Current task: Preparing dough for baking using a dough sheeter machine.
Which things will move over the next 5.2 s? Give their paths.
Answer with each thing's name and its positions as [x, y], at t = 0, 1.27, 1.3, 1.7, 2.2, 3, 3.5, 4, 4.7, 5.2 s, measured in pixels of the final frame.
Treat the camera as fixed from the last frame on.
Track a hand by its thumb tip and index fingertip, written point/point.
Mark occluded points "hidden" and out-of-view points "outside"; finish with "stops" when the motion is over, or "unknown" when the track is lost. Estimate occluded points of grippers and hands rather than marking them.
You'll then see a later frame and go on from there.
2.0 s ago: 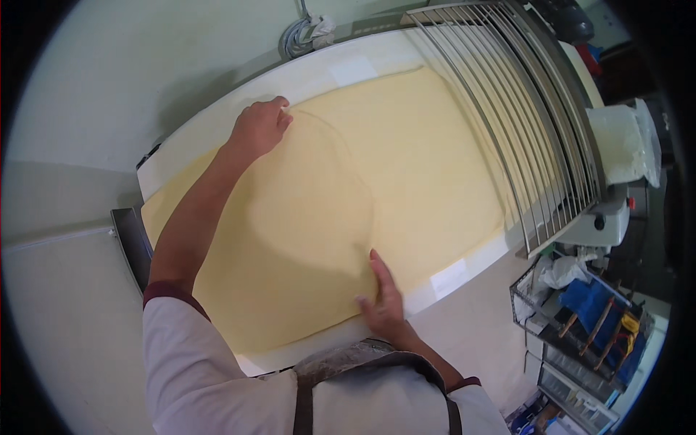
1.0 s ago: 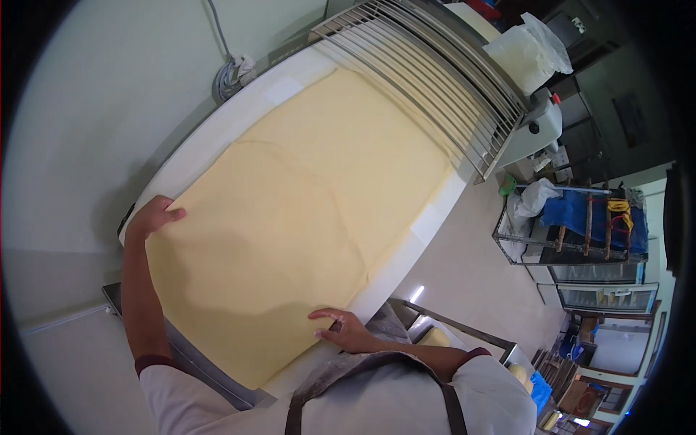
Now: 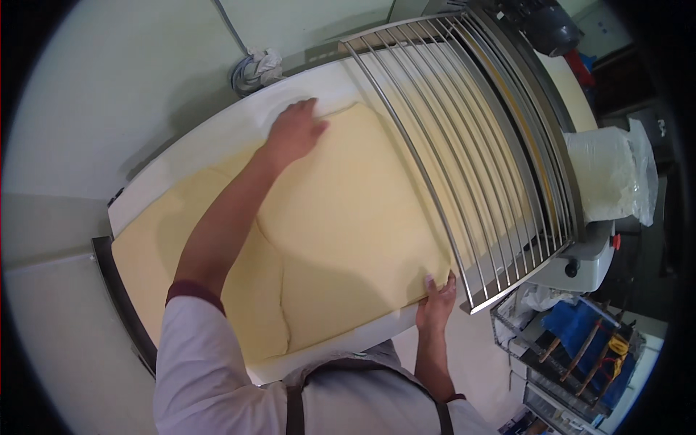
large pale yellow dough sheet: [299, 239] [281, 247] [279, 246] [236, 268] [236, 267] [230, 264] [227, 274] [233, 285] [229, 288] [222, 290]
left hand: [319, 119]/[308, 101] [325, 111]/[322, 106] [313, 116]/[313, 110] [252, 148]/[257, 147] [252, 158]/[248, 151] [308, 219]/[290, 185] [286, 242]/[267, 207] [300, 305]/[306, 305] [302, 282]/[298, 276] [266, 318]/[246, 298]
right hand: [427, 276]/[446, 262] [416, 290]/[420, 275] [410, 298]/[411, 287] [361, 319]/[341, 311] [338, 313]/[327, 296] [269, 160]/[263, 126] [314, 240]/[309, 201] [362, 323]/[347, 302] [326, 303]/[318, 267] [296, 305]/[287, 270]

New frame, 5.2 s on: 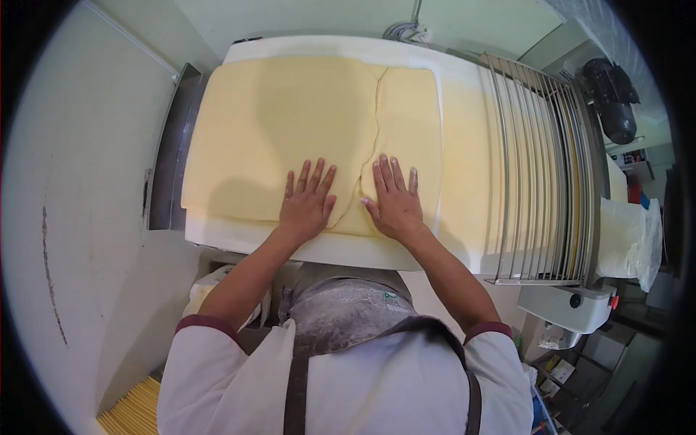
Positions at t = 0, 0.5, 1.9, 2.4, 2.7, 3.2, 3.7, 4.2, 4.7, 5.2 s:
large pale yellow dough sheet: [315, 144] [336, 145] [354, 143] [343, 152] [329, 150] [310, 140] [344, 153] [377, 153] [380, 151] [364, 134]
left hand: [331, 192]/[329, 163] [311, 189]/[307, 157] [446, 226]/[442, 188] [308, 157]/[294, 128] [237, 94]/[229, 76] [207, 170]/[201, 155] [207, 124]/[217, 128] [329, 63]/[330, 61] [360, 60]/[358, 57] [350, 59]/[354, 54]
right hand: [366, 195]/[380, 160] [396, 192]/[404, 162] [621, 282]/[616, 276] unknown

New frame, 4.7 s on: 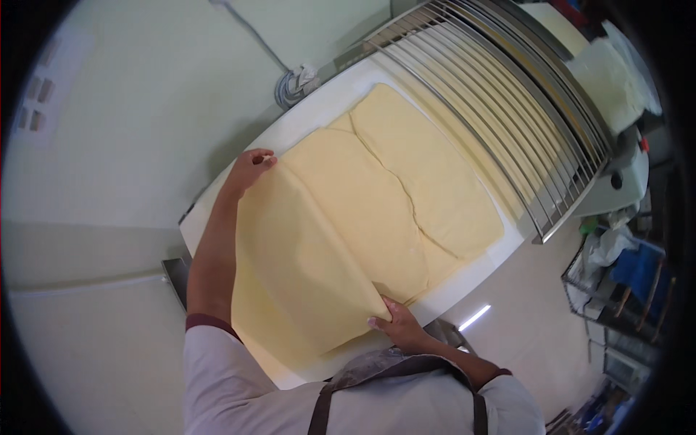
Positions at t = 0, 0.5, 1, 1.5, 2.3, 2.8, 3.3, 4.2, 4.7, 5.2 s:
large pale yellow dough sheet: [359, 223] [308, 227] [318, 205] [406, 148] [401, 160] [392, 199] [380, 216] [385, 204] [388, 175] [348, 173]
left hand: [273, 157]/[270, 152] [265, 170]/[264, 159] [262, 92]/[256, 118] [375, 77]/[357, 87] [392, 152]/[363, 123] [416, 229]/[388, 201] [389, 304]/[356, 277] [325, 140]/[309, 121] [384, 101]/[368, 91] [365, 91]/[355, 80]
right hand: [368, 316]/[367, 292] [366, 309]/[365, 287] [402, 318]/[392, 293] [478, 245]/[466, 230] [584, 192]/[574, 162] unknown

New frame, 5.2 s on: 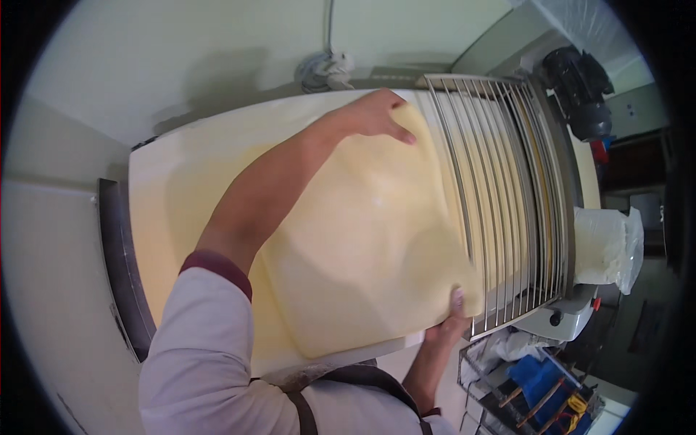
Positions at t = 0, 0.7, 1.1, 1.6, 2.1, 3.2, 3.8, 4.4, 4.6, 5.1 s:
large pale yellow dough sheet: [364, 234] [315, 253] [325, 245] [320, 252] [315, 264] [375, 256] [384, 279] stops
gray sheeter adjustment lever: hidden hidden hidden hidden hidden hidden [543, 313] [522, 310] [523, 312] [535, 326]
left hand: [408, 137]/[401, 117] [236, 322]/[229, 308] [231, 222]/[227, 222] [237, 241]/[227, 239] [275, 266]/[246, 242] [429, 265]/[414, 237] [449, 354]/[439, 357] [536, 324]/[529, 326] [542, 320]/[535, 321] [548, 328]/[544, 322]
right hand: [458, 287]/[465, 274] [434, 299]/[431, 292] [411, 197]/[418, 186] [402, 213]/[414, 202] [359, 270]/[372, 229] [603, 330]/[610, 326] [589, 254]/[582, 248] [595, 303]/[598, 291] [587, 308]/[592, 309] [592, 289]/[593, 284]

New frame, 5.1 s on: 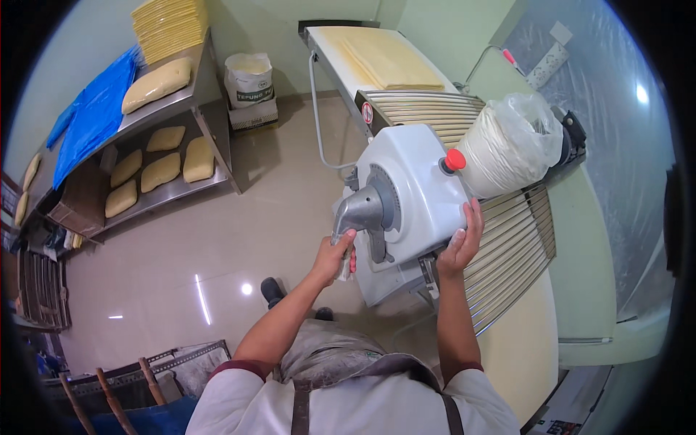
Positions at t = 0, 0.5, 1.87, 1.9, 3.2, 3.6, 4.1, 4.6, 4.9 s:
gray sheeter adjustment lever: [348, 220] [348, 215] [342, 216] [342, 215] [376, 230] [372, 227] [343, 218] stops
left hand: [353, 227]/[353, 248] [347, 224]/[354, 243] [349, 224]/[353, 243] [344, 225]/[348, 243] [367, 238]/[365, 256] [365, 236]/[359, 248] [351, 230]/[347, 233] stops
right hand: [462, 225]/[469, 201] [447, 207]/[457, 174] [410, 189]/[412, 160] [404, 184]/[405, 155] [392, 129]/[406, 133] [382, 120]/[398, 124] [391, 176]/[395, 146] [454, 221]/[466, 202] [457, 221]/[462, 207]

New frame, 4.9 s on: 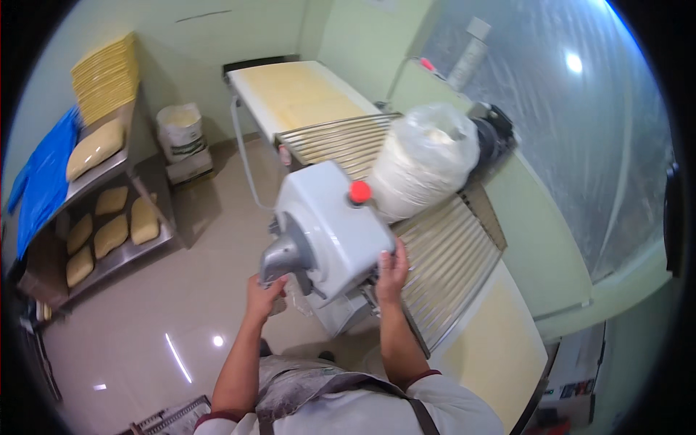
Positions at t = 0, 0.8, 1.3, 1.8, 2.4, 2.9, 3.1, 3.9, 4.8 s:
large pale yellow dough sheet: [435, 256] [435, 256] [435, 256] hidden hidden hidden hidden [449, 294] [417, 252]
gray sheeter adjustment lever: [276, 262] [290, 259] [270, 255] [282, 256] [291, 260] [293, 262] [290, 260] [249, 244] [244, 250]
left hand: [287, 274]/[283, 280] [293, 277]/[289, 273] [281, 263]/[275, 264] [286, 268]/[281, 270] [295, 275]/[291, 281] [297, 276]/[292, 276] [292, 274]/[284, 273] [258, 257]/[257, 269] [254, 258]/[253, 265]
right hand: [385, 249]/[390, 232] [384, 249]/[397, 225] [338, 237]/[345, 209] [311, 202]/[311, 176] [295, 168]/[313, 167] [296, 164]/[315, 167] [293, 161]/[313, 162] [492, 351]/[505, 347] [425, 303]/[437, 285]

